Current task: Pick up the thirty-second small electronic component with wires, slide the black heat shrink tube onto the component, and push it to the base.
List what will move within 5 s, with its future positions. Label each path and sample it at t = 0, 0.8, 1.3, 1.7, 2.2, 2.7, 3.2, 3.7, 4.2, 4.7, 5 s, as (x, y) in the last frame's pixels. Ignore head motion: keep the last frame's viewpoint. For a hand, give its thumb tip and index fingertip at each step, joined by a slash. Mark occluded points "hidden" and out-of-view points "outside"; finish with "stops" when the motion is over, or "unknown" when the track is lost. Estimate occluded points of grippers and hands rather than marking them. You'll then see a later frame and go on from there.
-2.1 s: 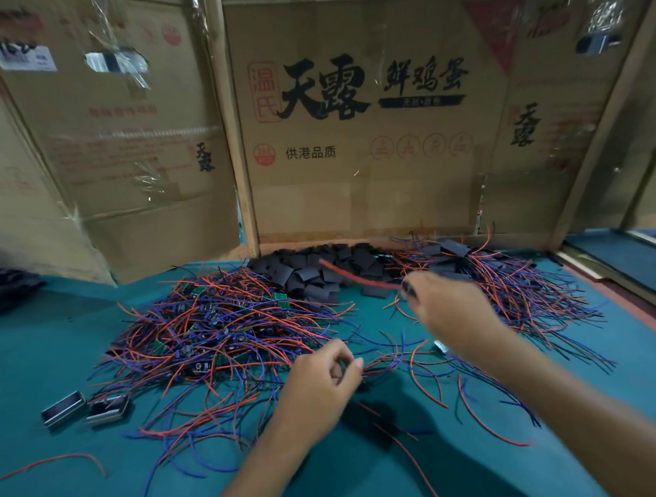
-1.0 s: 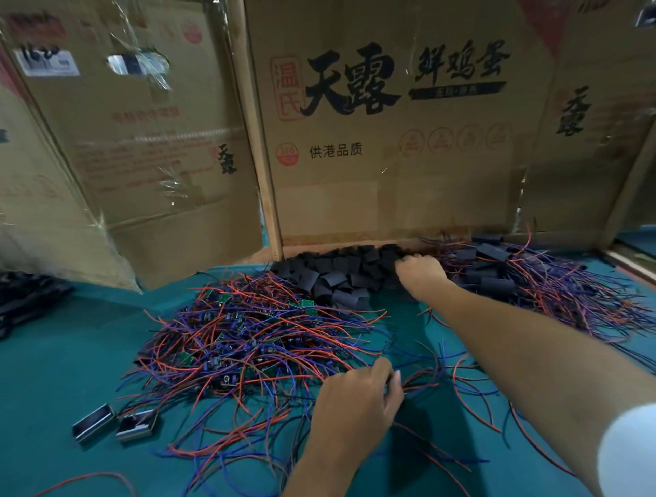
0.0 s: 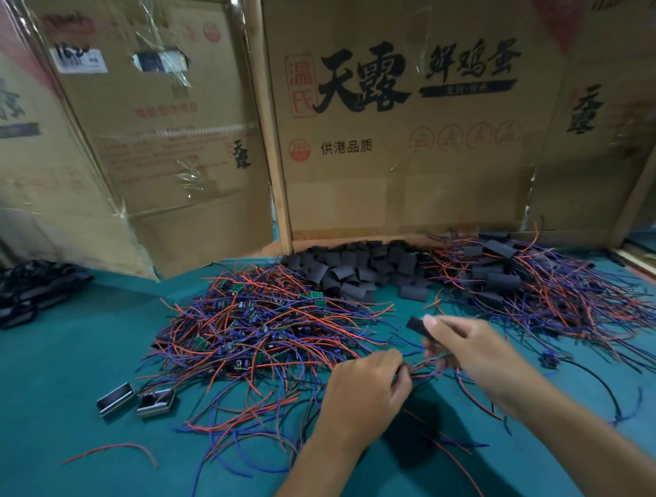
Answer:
black heat shrink tube: (421, 328) (433, 356) (435, 356) (433, 360) (428, 362) (437, 357) (430, 351) (422, 359) (415, 367) (409, 378) (410, 374)
small circuit board with wires: hidden (313, 298) (308, 279) (301, 304) (312, 316) (351, 248) (319, 291) (323, 296) (317, 292) (316, 291) (334, 298)
left hand: (405, 365)/(392, 376) (305, 303)/(305, 298) (314, 291)/(307, 272) (307, 314)/(298, 297) (317, 330)/(312, 316) (358, 254)/(348, 253) (319, 285)/(321, 289) (318, 289)/(319, 301) (311, 287)/(314, 293) (312, 283)/(314, 286) (331, 289)/(334, 296)
right hand: (424, 320)/(416, 340) (420, 363)/(418, 341) (424, 364)/(418, 340) (422, 367)/(416, 344) (416, 367)/(416, 347) (425, 366)/(422, 348) (420, 368)/(422, 346) (418, 378)/(410, 349) (411, 386)/(399, 349) (407, 399)/(389, 359) (401, 393)/(395, 356)

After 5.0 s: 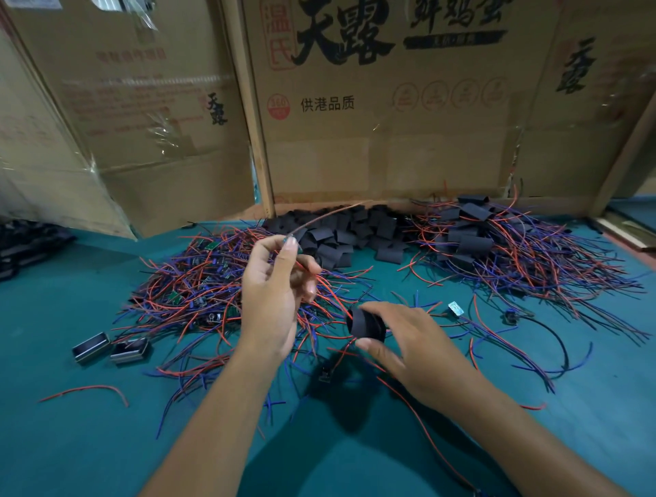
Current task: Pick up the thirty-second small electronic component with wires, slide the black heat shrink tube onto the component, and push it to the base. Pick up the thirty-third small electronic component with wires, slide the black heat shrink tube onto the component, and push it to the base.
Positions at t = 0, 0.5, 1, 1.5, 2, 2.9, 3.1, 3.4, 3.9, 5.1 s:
black heat shrink tube: (368, 324) (388, 303) (392, 299) (387, 305) (382, 312) (434, 195) hidden hidden hidden hidden
small circuit board with wires: (294, 249) (369, 282) (365, 298) (368, 302) (372, 310) (431, 195) hidden hidden hidden hidden
black heat shrink tube: (390, 255) (390, 255) (390, 255) (390, 255) (390, 255) (390, 255) (390, 255) (382, 247) (394, 235) hidden
left hand: (291, 240)/(294, 247) (367, 283)/(362, 280) (359, 297)/(365, 315) (369, 301)/(374, 317) (368, 310)/(364, 321) (364, 305)/(353, 318) (361, 296)/(352, 309) (358, 297)/(347, 312) (353, 294)/(341, 310) (296, 240)/(291, 231)
right hand: (357, 341)/(355, 308) (373, 316)/(379, 293) (385, 315)/(391, 290) (381, 318)/(379, 291) (375, 322)/(376, 301) (430, 201)/(436, 194) (446, 187)/(463, 174) (378, 251)/(388, 243) (385, 234)/(388, 237) (441, 276)/(424, 296)

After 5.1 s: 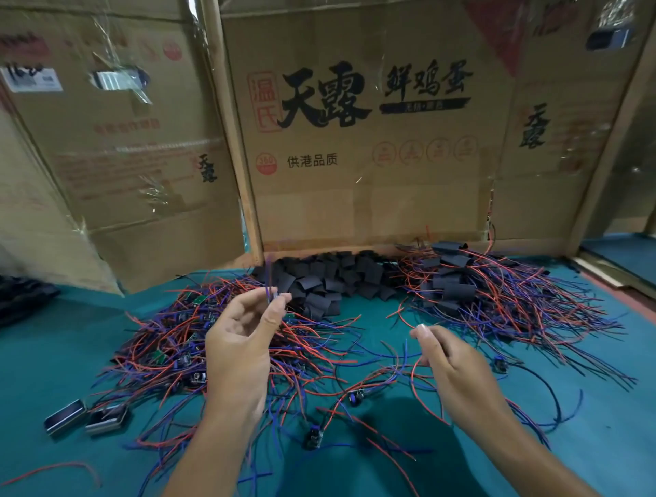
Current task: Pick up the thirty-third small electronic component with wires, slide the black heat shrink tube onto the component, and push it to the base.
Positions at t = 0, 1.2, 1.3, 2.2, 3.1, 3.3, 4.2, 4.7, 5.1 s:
black heat shrink tube: hidden (407, 356) (409, 355) (396, 361) (392, 374) (391, 372) (401, 356) (397, 367) (398, 364)
small circuit board with wires: (273, 298) (281, 309) (282, 308) (290, 311) (302, 315) (330, 329) (377, 350) (378, 363) (381, 360)
left hand: (281, 301)/(277, 290) (275, 301)/(284, 298) (275, 302)/(285, 297) (283, 305)/(294, 302) (298, 311)/(304, 310) (333, 325)/(329, 324) (368, 349)/(374, 349) (378, 365)/(375, 368) (380, 366)/(374, 366)
right hand: (424, 332)/(411, 349) (393, 365)/(385, 350) (392, 366)/(386, 349) (393, 371)/(376, 343) (383, 385)/(369, 356) (380, 386)/(373, 356) (386, 367)/(384, 343) (384, 375)/(382, 352) (386, 375)/(385, 349)

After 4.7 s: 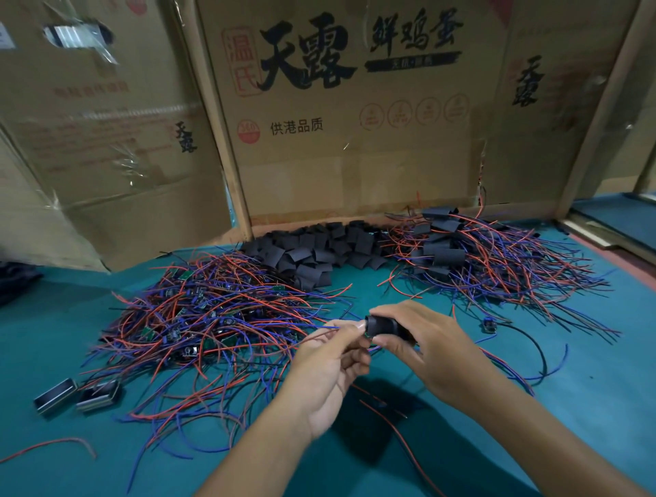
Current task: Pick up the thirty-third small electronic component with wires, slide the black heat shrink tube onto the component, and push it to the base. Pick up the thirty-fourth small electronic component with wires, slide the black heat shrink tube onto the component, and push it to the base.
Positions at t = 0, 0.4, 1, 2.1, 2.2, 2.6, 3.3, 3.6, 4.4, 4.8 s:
black heat shrink tube: (386, 329) (388, 326) (385, 325) (433, 188) hidden hidden hidden hidden hidden hidden
small circuit board with wires: (368, 327) (371, 324) (374, 324) (431, 188) hidden hidden hidden hidden hidden hidden
black heat shrink tube: hidden hidden hidden hidden hidden (309, 270) (392, 314) (381, 317) (370, 315) (377, 313)
small circuit board with wires: hidden hidden hidden hidden hidden hidden hidden hidden (192, 263) (196, 223)
left hand: (368, 329)/(365, 332) (370, 330)/(364, 330) (366, 319)/(365, 327) (347, 325)/(336, 340) (342, 322)/(331, 337) (333, 324)/(323, 335) (299, 301)/(292, 317) (222, 317)/(223, 319) (197, 271)/(191, 260) (208, 229)/(202, 210)
right hand: (374, 339)/(372, 317) (376, 338)/(376, 314) (376, 331)/(370, 316) (431, 192)/(443, 180) (391, 206)/(405, 197) (307, 275)/(319, 269) (392, 306)/(373, 311) (377, 314)/(363, 310) (365, 323)/(357, 313) (369, 321)/(362, 312)

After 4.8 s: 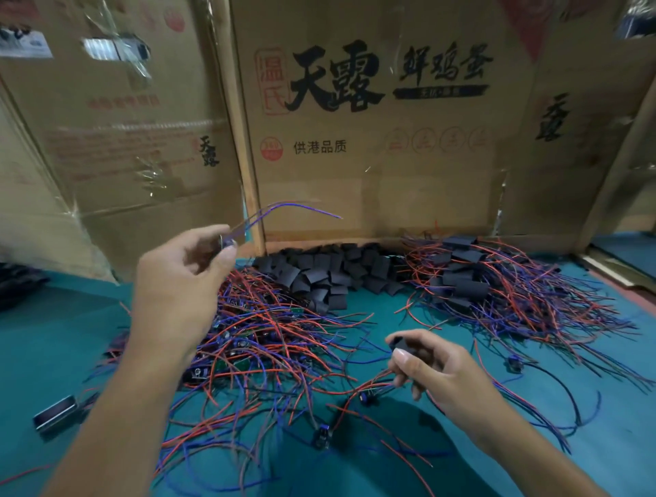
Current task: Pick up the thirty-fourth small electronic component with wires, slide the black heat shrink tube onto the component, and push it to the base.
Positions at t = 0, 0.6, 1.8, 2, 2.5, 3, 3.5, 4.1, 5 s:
black heat shrink tube: (405, 348) (416, 341) (361, 421) (364, 415) (361, 420) (366, 411) (377, 390) (384, 382) (386, 363)
small circuit board with wires: (224, 243) (288, 310) (258, 291) (261, 293) (257, 291) (259, 294) (253, 290) (319, 320) (365, 359)
left hand: (235, 249)/(232, 230) (286, 312)/(288, 296) (252, 295)/(256, 283) (256, 298)/(259, 285) (252, 297)/(255, 284) (254, 298)/(256, 284) (247, 296)/(250, 282) (319, 323)/(322, 308) (362, 362)/(360, 360)
right hand: (398, 358)/(387, 345) (404, 349)/(405, 338) (364, 414)/(329, 407) (367, 407)/(329, 398) (362, 411)/(325, 404) (368, 401)/(325, 393) (382, 379)/(338, 373) (392, 370)/(348, 371) (373, 382)/(372, 347)

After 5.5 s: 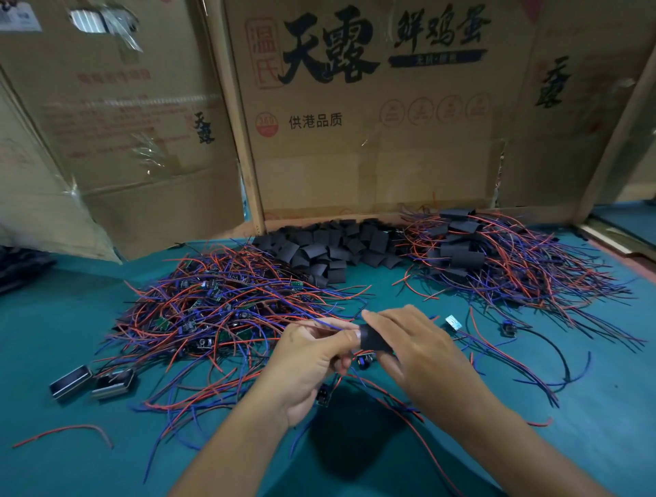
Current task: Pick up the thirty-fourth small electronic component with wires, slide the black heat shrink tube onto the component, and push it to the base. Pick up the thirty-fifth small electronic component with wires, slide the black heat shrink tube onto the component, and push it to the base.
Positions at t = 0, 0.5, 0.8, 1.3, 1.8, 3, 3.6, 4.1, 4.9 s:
black heat shrink tube: (375, 338) (437, 211) (448, 188) hidden hidden hidden hidden hidden hidden
small circuit board with wires: (364, 336) (434, 210) (446, 188) hidden hidden hidden hidden hidden hidden
black heat shrink tube: hidden hidden hidden (326, 259) (372, 278) (396, 318) (398, 317) (397, 320) (391, 320)
small circuit board with wires: hidden hidden hidden hidden (292, 282) hidden (297, 244) (310, 284) (290, 279)
left hand: (366, 337)/(363, 335) (352, 325)/(334, 339) (295, 306)/(285, 331) (304, 314)/(294, 335) (303, 311)/(295, 333) (297, 273)/(291, 273) (310, 236)/(312, 241) (313, 287)/(305, 276) (293, 289)/(294, 279)
right hand: (384, 360)/(374, 318) (436, 213)/(441, 212) (442, 186)/(453, 165) (325, 266)/(340, 260) (369, 280)/(360, 268) (385, 324)/(382, 321) (385, 323)/(383, 321) (381, 326)/(382, 323) (377, 329)/(379, 324)

